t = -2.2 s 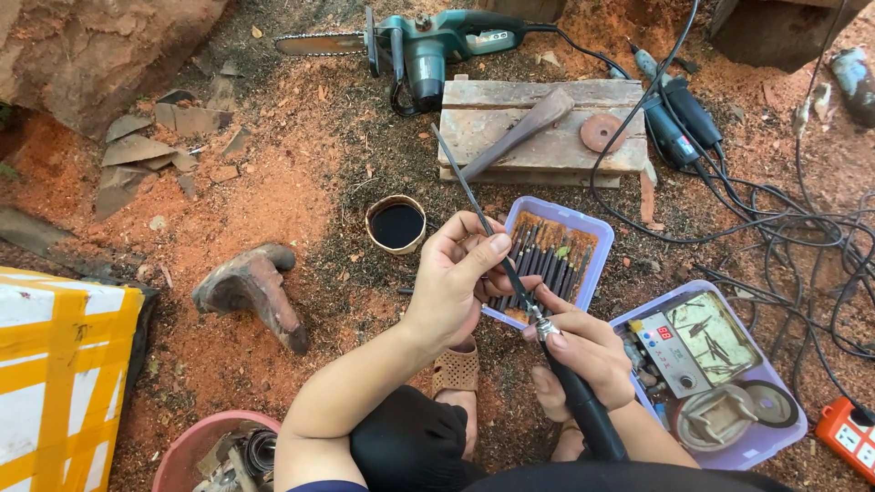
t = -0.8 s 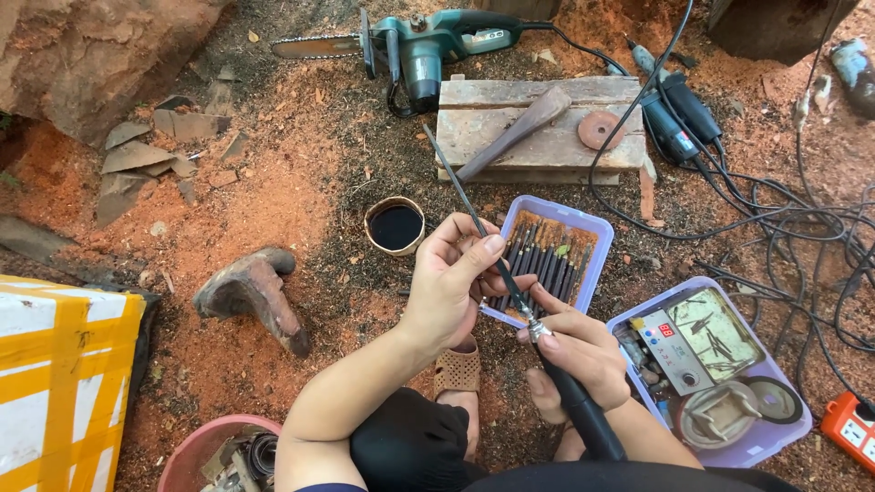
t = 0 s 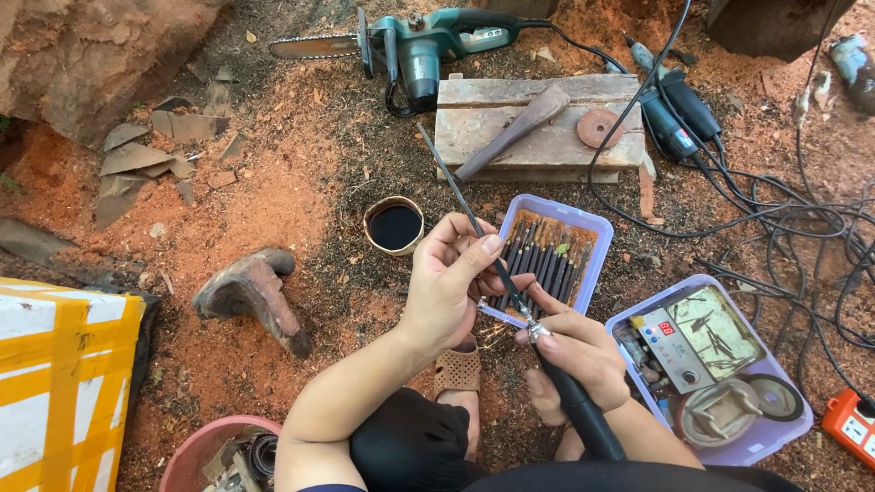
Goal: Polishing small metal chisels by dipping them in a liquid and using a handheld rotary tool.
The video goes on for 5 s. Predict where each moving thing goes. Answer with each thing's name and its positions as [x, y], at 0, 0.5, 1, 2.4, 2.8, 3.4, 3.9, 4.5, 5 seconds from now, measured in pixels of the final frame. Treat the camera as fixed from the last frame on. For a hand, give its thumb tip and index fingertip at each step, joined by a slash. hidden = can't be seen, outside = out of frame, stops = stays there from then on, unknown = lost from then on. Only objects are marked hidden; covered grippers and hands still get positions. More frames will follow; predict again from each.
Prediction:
black handheld rotary tool: [574, 395] [571, 398] [571, 399] [572, 401] [567, 404] [575, 399] [569, 405] [671, 349] [654, 328]
thin metal chisel: [472, 216] [469, 215] [470, 215] [473, 218] [475, 219] [476, 220] [478, 218] [384, 221] [371, 247]
left hand: [488, 243]/[488, 236] [487, 243]/[487, 236] [488, 245]/[486, 237] [487, 247]/[485, 242] [489, 249]/[486, 243] [488, 249]/[486, 243] [488, 248]/[485, 242] [413, 232]/[410, 230] [387, 245]/[385, 247]
right hand: [532, 362]/[542, 344] [526, 359]/[538, 346] [528, 363]/[539, 346] [528, 368]/[540, 350] [525, 373]/[534, 353] [533, 368]/[543, 349] [529, 376]/[537, 351] [641, 312]/[663, 285] [625, 291]/[642, 266]

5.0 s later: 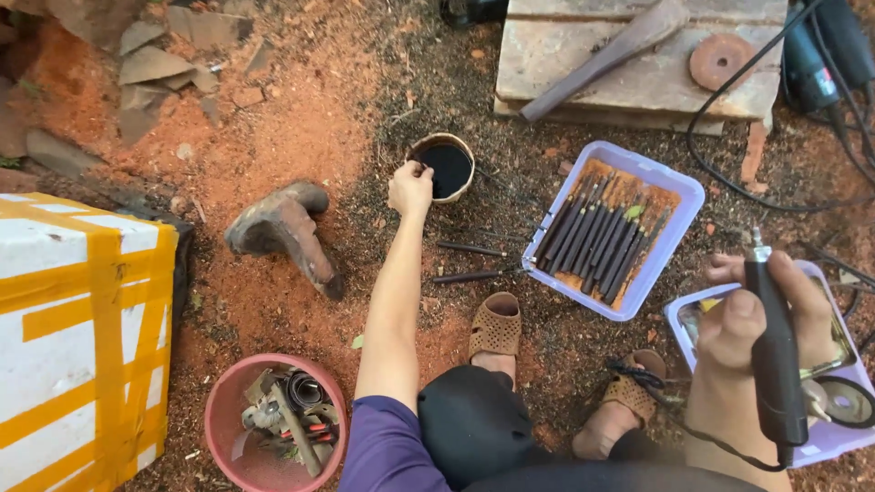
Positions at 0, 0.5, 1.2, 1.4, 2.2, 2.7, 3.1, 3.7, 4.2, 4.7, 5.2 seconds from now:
black handheld rotary tool: [774, 350] [757, 335] [751, 323] [758, 321] [761, 335] [752, 328] [661, 408] outside outside outside outside
thin metal chisel: [407, 178] [402, 197] [373, 201] stops
thin metal chisel: [481, 231] [481, 231] [481, 231] [501, 217] [432, 154] [441, 138] [393, 289] hidden hidden hidden hidden
left hand: [425, 170]/[423, 173] [402, 185]/[406, 185] [495, 237]/[501, 226] [503, 233]/[507, 231] [443, 167]/[446, 159] [436, 149]/[441, 143] [422, 197]/[420, 164] [461, 299]/[467, 245] [485, 337]/[490, 279] [485, 307]/[496, 247] [486, 285]/[486, 237]
right hand: [744, 295]/[777, 264] [729, 288]/[758, 254] [725, 277]/[752, 245] [731, 276]/[760, 244] [735, 283]/[761, 250] [720, 280]/[744, 247] [608, 370]/[633, 323] [614, 464]/[646, 439] [643, 453]/[675, 427] [603, 489]/[626, 461] outside/[611, 464]

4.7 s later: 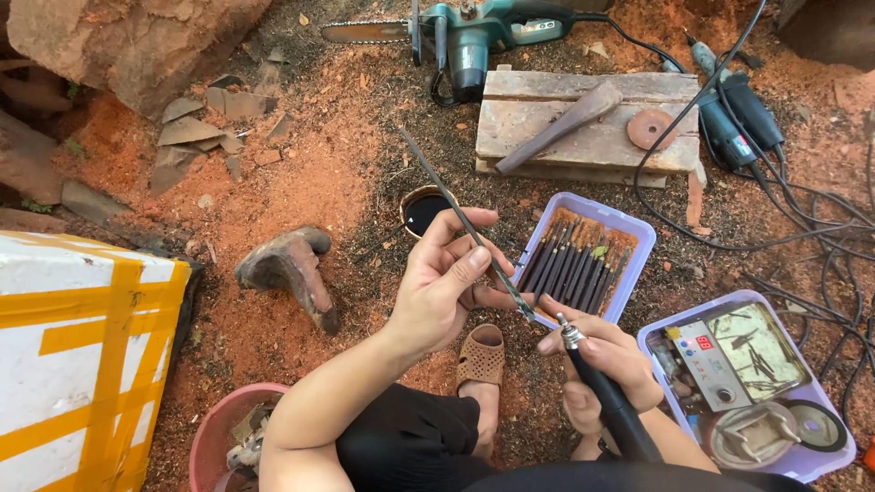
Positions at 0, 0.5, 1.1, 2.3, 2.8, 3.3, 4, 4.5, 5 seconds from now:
black handheld rotary tool: [608, 398] [603, 402] [581, 396] [575, 397] stops
right hand: [575, 386]/[585, 348] [566, 392]/[576, 357] [547, 379]/[552, 347] [538, 376]/[543, 347] stops

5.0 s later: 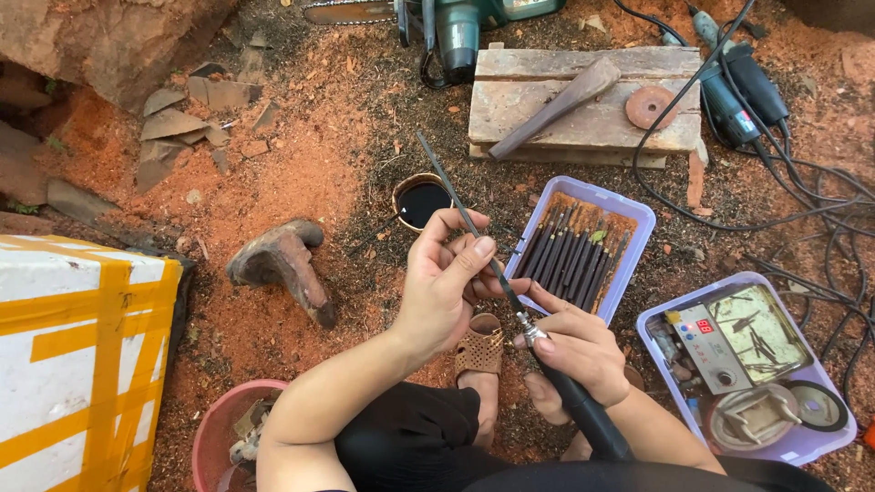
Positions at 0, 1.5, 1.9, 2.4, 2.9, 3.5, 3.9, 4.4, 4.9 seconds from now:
black handheld rotary tool: [574, 398] [575, 400] [575, 400] [571, 402] [590, 388] [589, 395] [580, 396] stops
right hand: [533, 370]/[536, 344] [533, 373]/[536, 348] [531, 373]/[537, 348] [529, 375]/[534, 350] [548, 363]/[558, 339] [552, 375]/[554, 343] [535, 373]/[534, 345] stops

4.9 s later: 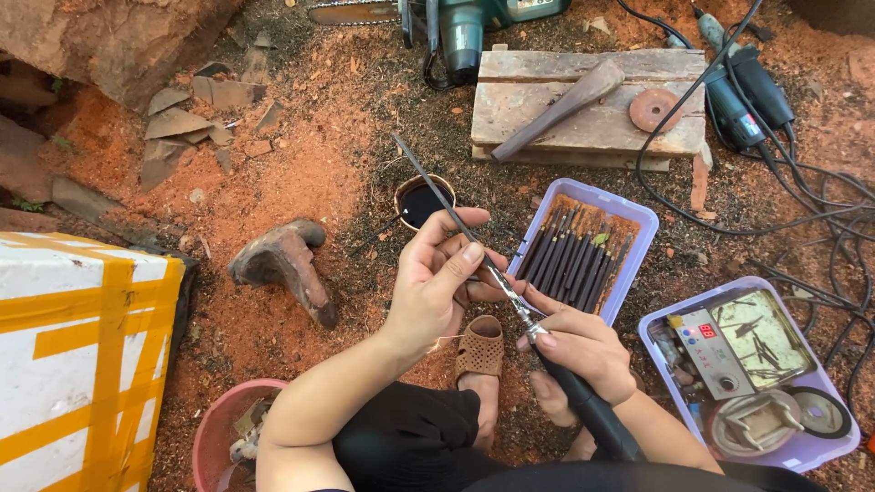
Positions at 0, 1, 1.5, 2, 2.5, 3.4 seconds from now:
black handheld rotary tool: [582, 396] [588, 398] [588, 398] [679, 348] [683, 334] [866, 355]
thin metal chisel: [463, 227] [464, 230] [464, 230] [411, 196] [383, 203] [399, 207]
left hand: [474, 249]/[482, 217] [474, 253]/[482, 219] [473, 252]/[482, 221] [429, 211]/[423, 192] [386, 202]/[387, 203] [421, 202]/[420, 197]
right hand: [538, 369]/[538, 343] [541, 370]/[543, 343] [542, 369]/[544, 345] [650, 306]/[666, 283] [658, 292]/[677, 267] [843, 320]/[845, 300]

